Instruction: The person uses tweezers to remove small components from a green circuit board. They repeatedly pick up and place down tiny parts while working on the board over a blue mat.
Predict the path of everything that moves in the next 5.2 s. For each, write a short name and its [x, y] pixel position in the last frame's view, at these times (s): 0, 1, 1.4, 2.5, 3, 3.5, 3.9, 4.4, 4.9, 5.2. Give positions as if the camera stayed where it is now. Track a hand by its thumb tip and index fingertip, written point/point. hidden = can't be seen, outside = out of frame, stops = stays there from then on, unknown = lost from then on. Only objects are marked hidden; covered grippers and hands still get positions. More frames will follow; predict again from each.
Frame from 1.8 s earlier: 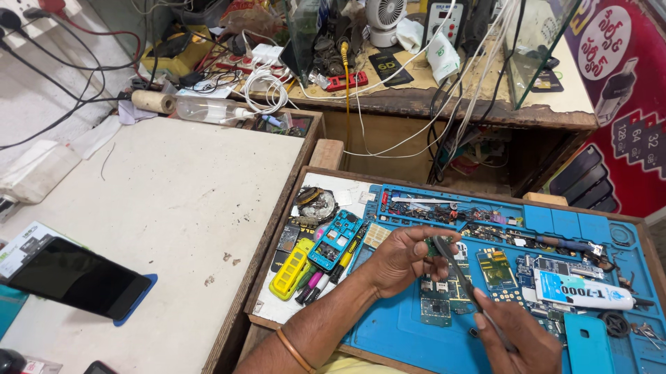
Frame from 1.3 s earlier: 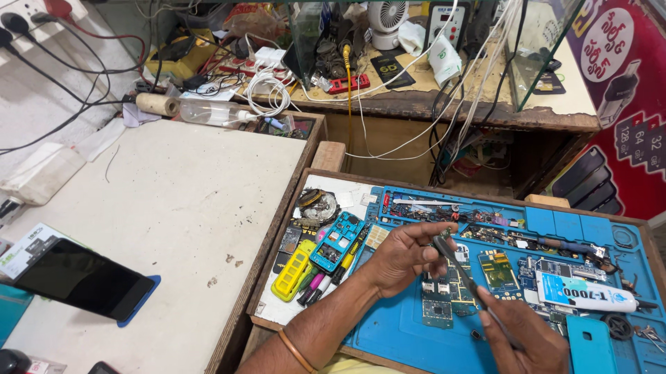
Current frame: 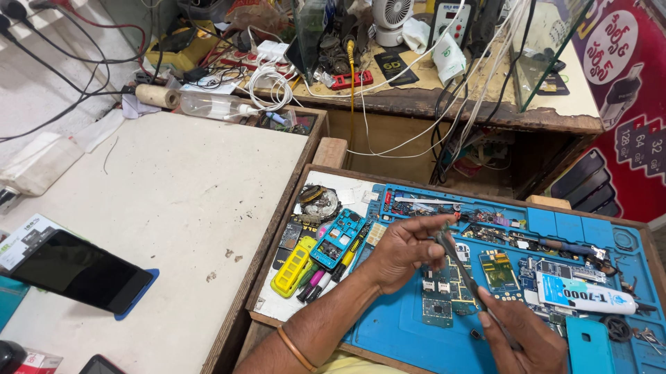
gray toothbrush: [473, 288] [473, 287] [470, 288] [481, 275] [495, 269] [491, 270] [499, 269] [496, 269] stops
small green circuit board: [440, 237] [438, 244] [437, 250] [446, 234] [473, 293] [471, 294] [477, 294] [471, 290] stops
left hand: [439, 250]/[452, 221] [434, 247]/[449, 239] [433, 246]/[449, 248] [441, 241]/[441, 231] [466, 296]/[471, 280] [469, 297]/[470, 287] [468, 293]/[475, 281] [465, 276]/[462, 280] stops
right hand: [482, 314]/[483, 290] [485, 313]/[485, 285] [478, 316]/[478, 288] [493, 305]/[497, 277] [483, 308]/[485, 290] [479, 311]/[485, 294] [487, 308]/[491, 299] [483, 310]/[490, 293] stops

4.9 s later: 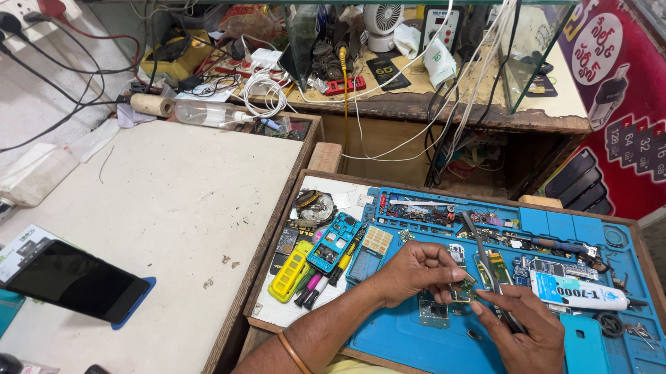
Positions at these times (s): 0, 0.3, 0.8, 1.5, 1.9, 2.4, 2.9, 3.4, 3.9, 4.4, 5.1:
gray toothbrush: [487, 269] [486, 270] [491, 268] [489, 268] [493, 267] [492, 267] [493, 265] [494, 264] [487, 268] [473, 275] [468, 276]
small green circuit board: [463, 289] [463, 289] [469, 290] [465, 287] [467, 288] [467, 289] [467, 289] [468, 290] [428, 221] [435, 231] [439, 232]
left hand: [458, 273]/[456, 277] [459, 273]/[457, 276] [462, 281]/[463, 281] [460, 267]/[462, 276] [459, 266]/[460, 278] [460, 274]/[465, 280] [459, 270]/[466, 285] [462, 270]/[460, 282] [407, 210]/[418, 217] [422, 225]/[427, 235] [441, 251]/[439, 212]
right hand: [477, 309]/[482, 291] [477, 310]/[483, 290] [481, 308]/[487, 288] [480, 309]/[486, 292] [481, 308]/[488, 289] [483, 306]/[487, 286] [482, 306]/[487, 288] [482, 305]/[487, 285] [495, 304]/[500, 273] [484, 304]/[482, 279] [478, 307]/[479, 279]

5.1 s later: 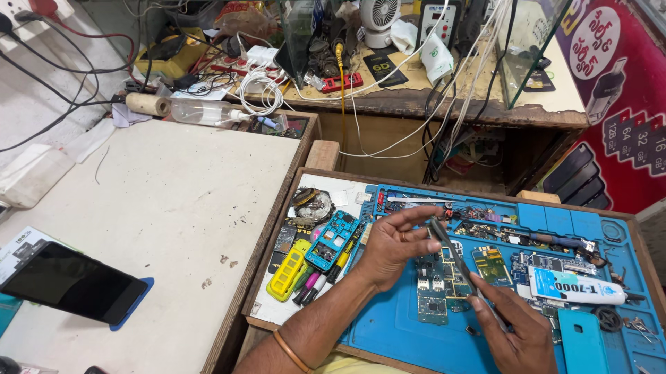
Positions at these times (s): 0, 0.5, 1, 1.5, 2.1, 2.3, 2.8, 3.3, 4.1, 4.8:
gray toothbrush: [465, 272] [460, 274] [469, 274] [468, 268] [485, 260] [490, 256] [480, 261] [472, 272] [474, 276] [466, 277]
small green circuit board: [436, 230] [433, 218] [430, 217] [439, 234] [451, 257] [451, 254] [432, 231] [434, 238] stops
left hand: [437, 248]/[436, 209] [424, 226]/[428, 204] [413, 216]/[414, 210] [434, 239]/[435, 231] [457, 275]/[459, 247] [456, 274]/[460, 243] [443, 248]/[438, 217] [442, 253]/[438, 209] [430, 256]/[440, 226] [436, 252]/[435, 223]
right hand: [476, 304]/[476, 276] [472, 308]/[471, 280] [478, 300]/[480, 276] [478, 299]/[481, 274] [493, 296]/[484, 274] [494, 293]/[490, 270] [492, 293]/[492, 266] [485, 297]/[482, 274] [489, 302]/[486, 278] [482, 307]/[477, 281]

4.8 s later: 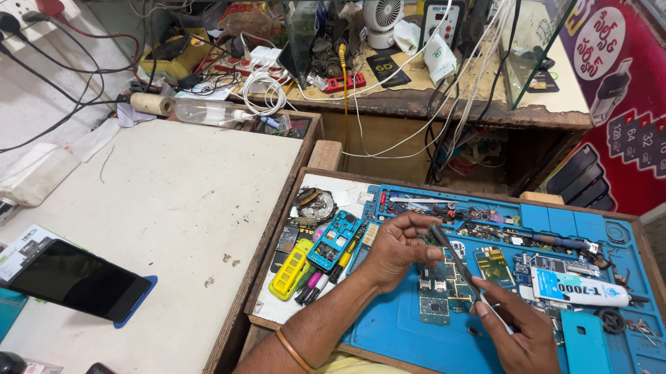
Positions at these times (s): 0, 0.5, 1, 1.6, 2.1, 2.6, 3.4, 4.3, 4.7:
small green circuit board: [432, 239] [439, 247] [430, 239] [427, 241] [433, 238] [422, 219] [420, 216] [435, 238] [438, 244]
left hand: [438, 252]/[437, 223] [445, 264]/[447, 236] [427, 247]/[441, 232] [408, 228]/[439, 254] [436, 252]/[441, 222] [425, 231]/[423, 205] [425, 226]/[424, 208] [437, 256]/[440, 224] [441, 257]/[445, 235]

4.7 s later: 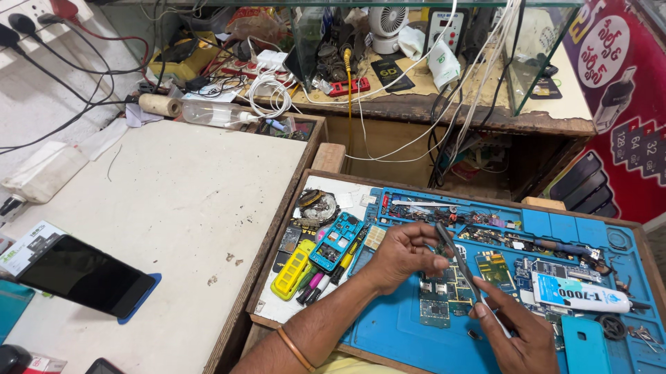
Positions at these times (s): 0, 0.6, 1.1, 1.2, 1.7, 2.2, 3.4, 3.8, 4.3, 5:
gray toothbrush: [468, 275] [468, 277] [497, 262] [504, 261] [478, 264] [482, 266] [490, 266] [497, 263] [496, 264] [482, 267]
small green circuit board: [441, 247] [435, 235] [440, 236] [449, 249] [469, 299] [466, 299] [468, 297] [474, 294] [475, 296] [467, 297]
left hand: [444, 260]/[448, 238] [441, 244]/[445, 224] [439, 249]/[447, 220] [443, 266]/[452, 234] [454, 302]/[461, 293] [453, 296]/[463, 284] [462, 284]/[464, 290] [462, 280]/[464, 304] [461, 282]/[469, 288] [460, 284]/[458, 285]
right hand: [482, 309]/[482, 281] [480, 311]/[479, 283] [502, 305]/[492, 285] [502, 303]/[495, 283] [480, 311]/[476, 293] [480, 312]/[480, 294] [485, 310]/[488, 294] [495, 305]/[495, 293] [493, 303]/[495, 294] [474, 311]/[480, 294]

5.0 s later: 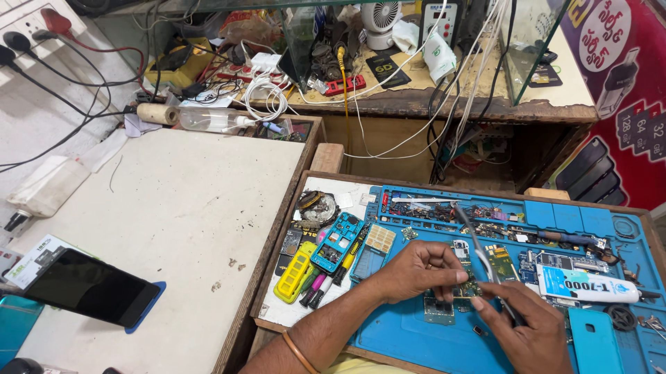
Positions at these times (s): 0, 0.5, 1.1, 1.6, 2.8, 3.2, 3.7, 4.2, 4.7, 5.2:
gray toothbrush: [483, 258] [482, 252] [489, 253] [494, 249] [485, 254] [487, 252] [487, 254] [487, 253] [503, 248] [501, 246]
small green circuit board: [468, 289] [469, 294] [472, 293] [475, 288] [475, 292] [475, 290] [476, 292] [476, 291] [482, 284] [484, 282]
left hand: [461, 276]/[459, 277] [463, 281]/[468, 278] [466, 284]/[470, 281] [464, 287]/[467, 285] [468, 292]/[469, 289] [470, 291]/[463, 292] [467, 286]/[467, 287] [467, 281]/[465, 287] [463, 271]/[473, 277] [464, 273]/[468, 277]
right hand: [476, 302]/[482, 285] [463, 318]/[477, 276] [464, 315]/[482, 274] [471, 315]/[486, 273] [472, 312]/[481, 281] [474, 310]/[483, 280] [469, 311]/[482, 280] [473, 314]/[483, 279] [486, 304]/[498, 273] [485, 301]/[497, 271]

